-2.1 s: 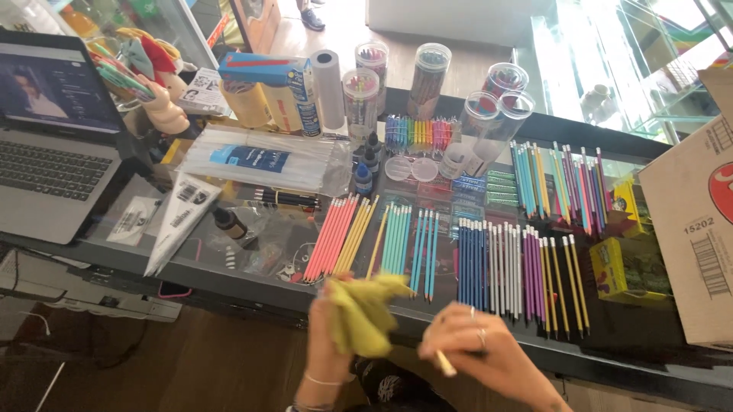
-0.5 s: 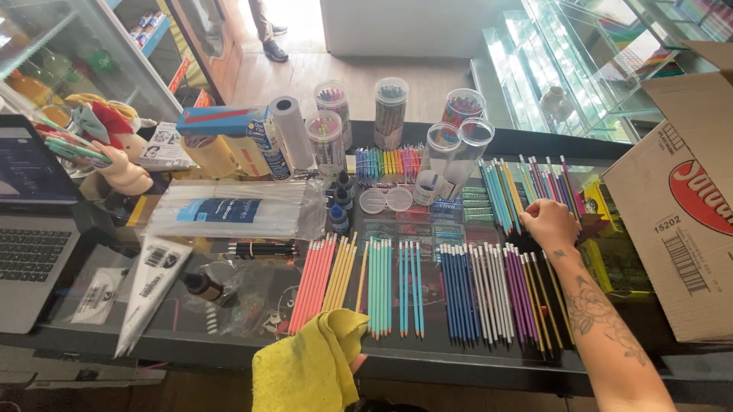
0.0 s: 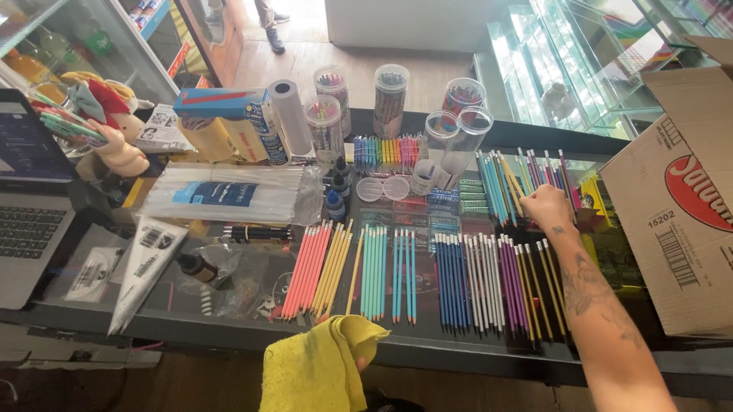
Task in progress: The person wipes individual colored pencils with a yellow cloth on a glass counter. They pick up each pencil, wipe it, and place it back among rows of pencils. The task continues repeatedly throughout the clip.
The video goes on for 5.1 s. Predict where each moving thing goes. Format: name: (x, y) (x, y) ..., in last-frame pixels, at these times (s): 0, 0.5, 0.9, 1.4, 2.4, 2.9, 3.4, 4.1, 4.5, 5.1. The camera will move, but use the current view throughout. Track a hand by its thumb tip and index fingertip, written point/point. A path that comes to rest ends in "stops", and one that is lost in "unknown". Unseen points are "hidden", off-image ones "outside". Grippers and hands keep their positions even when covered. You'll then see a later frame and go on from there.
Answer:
yellow cloth: hidden (382, 343) (387, 380) (424, 400) (419, 404) (396, 374) (359, 382) (302, 378) (285, 375) (283, 378)
yellow pencil: (515, 190) (416, 343) (392, 378) (408, 317) (440, 320) (412, 289) (373, 287) (348, 270) (349, 273) (348, 279)
right hand: (524, 201)/(527, 214) (441, 384)/(442, 383) (413, 410)/outside outside (462, 282)/(453, 287) (424, 261)/(427, 266) (379, 250)/(378, 251) (348, 231)/(358, 223) (350, 233)/(361, 223) (354, 235)/(363, 222)

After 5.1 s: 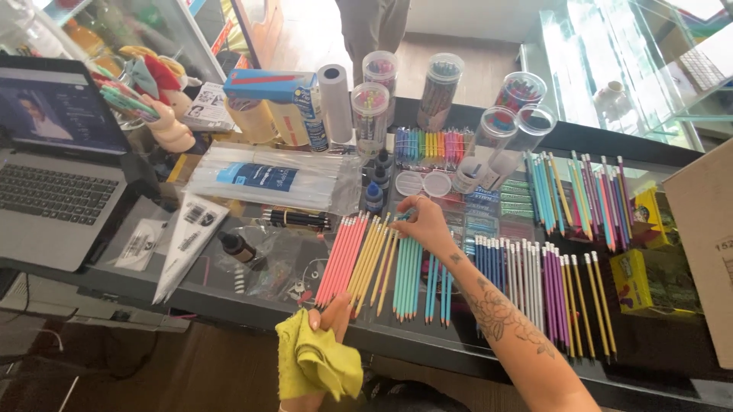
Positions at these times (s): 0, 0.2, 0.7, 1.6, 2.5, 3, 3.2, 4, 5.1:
yellow cloth: (317, 358) (324, 362) (339, 365) (387, 395) (386, 343) (393, 355) (393, 348) (431, 357) (463, 397)
dark blue pencil: hidden hidden hidden hidden hidden (552, 192) (578, 220) (412, 306) (484, 338)
left hand: (303, 332)/(317, 330) (304, 328)/(326, 335) (334, 338)/(344, 345) (393, 344)/(405, 388) (370, 317)/(403, 316) (367, 334)/(397, 319) (369, 325)/(405, 313) (409, 309)/(426, 324) (473, 352)/(482, 360)
right hand: (391, 225)/(400, 213) (424, 221)/(431, 213) (584, 227)/(585, 231) (423, 368)/(433, 368) (526, 217)/(534, 210) (524, 202)/(545, 219) (579, 241)/(576, 269) (443, 394)/outside (474, 332)/(464, 342)

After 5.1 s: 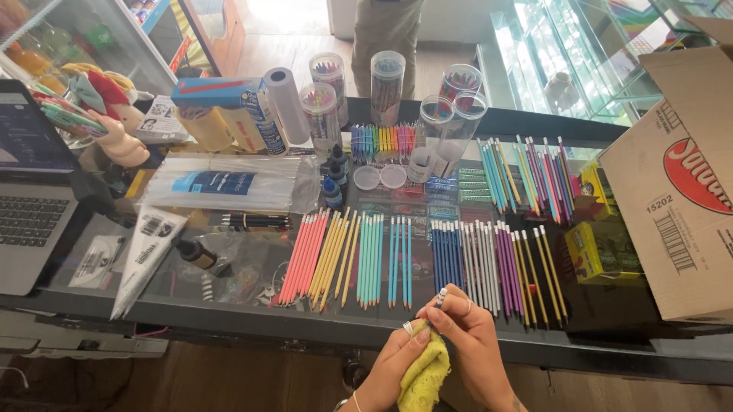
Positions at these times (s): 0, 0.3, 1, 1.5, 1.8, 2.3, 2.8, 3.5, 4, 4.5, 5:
yellow cloth: (424, 373) (440, 377) (392, 373) (364, 349) (366, 351) (369, 353) (372, 351) (359, 334) (360, 326) (379, 304) (385, 327)
dark blue pencil: (432, 310) (456, 317) (471, 254) (426, 275) (430, 270) (426, 263) stops
mint green pencil: hidden hidden hidden hidden hidden (500, 165) (497, 160) (438, 294) (436, 289) (377, 314) (355, 279)
left hand: (430, 329)/(440, 336) (448, 341)/(440, 360) (393, 338)/(402, 351) (355, 312)/(366, 328) (355, 313)/(367, 324) (358, 314)/(371, 326) (358, 314)/(368, 319) (334, 307)/(357, 305) (336, 306)/(364, 292) (343, 284)/(373, 260) (366, 292)/(380, 296)
right hand: (429, 309)/(421, 321) (456, 300)/(462, 309) (487, 216)/(479, 224) (417, 234)/(428, 210) (422, 232)/(427, 215) (486, 193)/(499, 191) (493, 188)/(504, 192) (461, 337)/(465, 340) (459, 344)/(460, 343) (411, 361)/(414, 362) (401, 363)/(392, 363)

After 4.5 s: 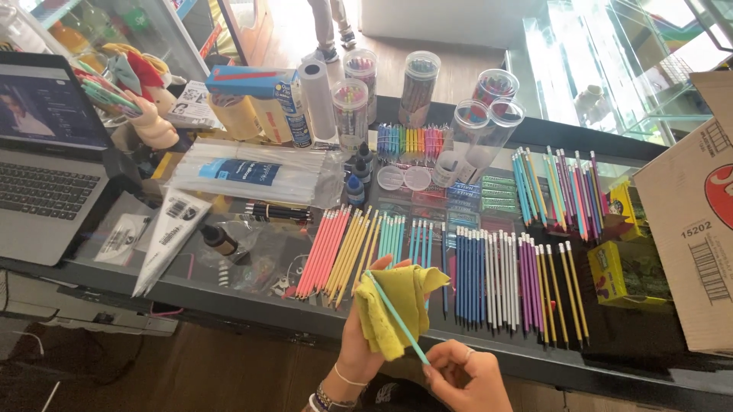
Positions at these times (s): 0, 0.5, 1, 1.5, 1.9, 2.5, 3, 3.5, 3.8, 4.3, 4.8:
yellow cloth: (396, 307) (400, 331) (415, 358) (427, 370) (427, 371) (387, 359) (353, 348) (351, 345) (352, 345) (365, 321) (379, 277)
mint green pencil: (396, 317) (375, 280) (420, 292) (437, 315) (451, 287) (436, 236) (368, 268) (368, 257) stops
left hand: (363, 284)/(393, 262) (384, 294)/(397, 299) (417, 315)/(428, 326) (437, 328)/(452, 335) (434, 325)/(434, 345) (390, 324)/(386, 350) (333, 309)/(346, 318) (332, 307)/(346, 315) (332, 306)/(351, 314) (348, 282)/(376, 269) (355, 247)/(378, 241)
right hand: (422, 367)/(425, 369) (411, 367)/(401, 367) (462, 316)/(442, 295) (438, 307)/(432, 319) (467, 258)/(460, 270) (461, 196)/(459, 211) (376, 223)/(387, 223) (377, 218)/(389, 214) (458, 215)/(466, 214) (522, 219)/(535, 219) (524, 217)/(538, 214)

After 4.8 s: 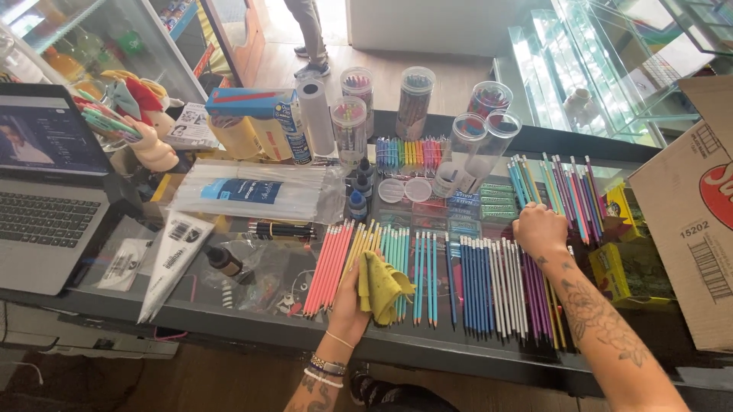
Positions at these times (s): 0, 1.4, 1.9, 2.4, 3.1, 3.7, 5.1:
yellow cloth: (383, 286) (429, 348) (408, 339) (401, 350) (437, 390) (361, 352) hidden
light blue pencil: (525, 190) (388, 284) (380, 279) (386, 287) (467, 323) (426, 250) (429, 267)
left hand: (358, 258)/(380, 250) (394, 300)/(419, 305) (383, 297)/(405, 303) (383, 305)/(407, 316) (447, 346)/(441, 371) (352, 314)/(366, 331) unknown
right hand: (522, 220)/(536, 216) (433, 366)/(429, 387) unknown

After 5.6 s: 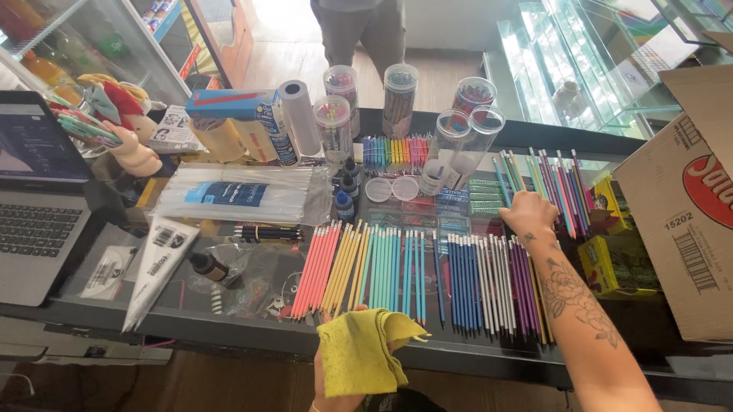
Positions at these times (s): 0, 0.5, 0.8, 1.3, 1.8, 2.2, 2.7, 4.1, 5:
yellow cloth: hidden (378, 334) (411, 324) (422, 353) (427, 372) (416, 368) (345, 351) (344, 353) (386, 328)
light blue pencil: (505, 187) (484, 269) (414, 348) (390, 282) (445, 303) (439, 284) (416, 263) (413, 277) hidden
mint green pencil: hidden hidden hidden hidden hidden hidden hidden (517, 184) (460, 264)
right hand: (503, 209)/(520, 213) (504, 296)/(499, 325) (423, 386)/(412, 364) (419, 366)/(409, 327) (436, 310)/(427, 320) (444, 261)/(435, 272) (409, 234)/(425, 215) (525, 216)/(528, 225) (466, 328)/(459, 333)

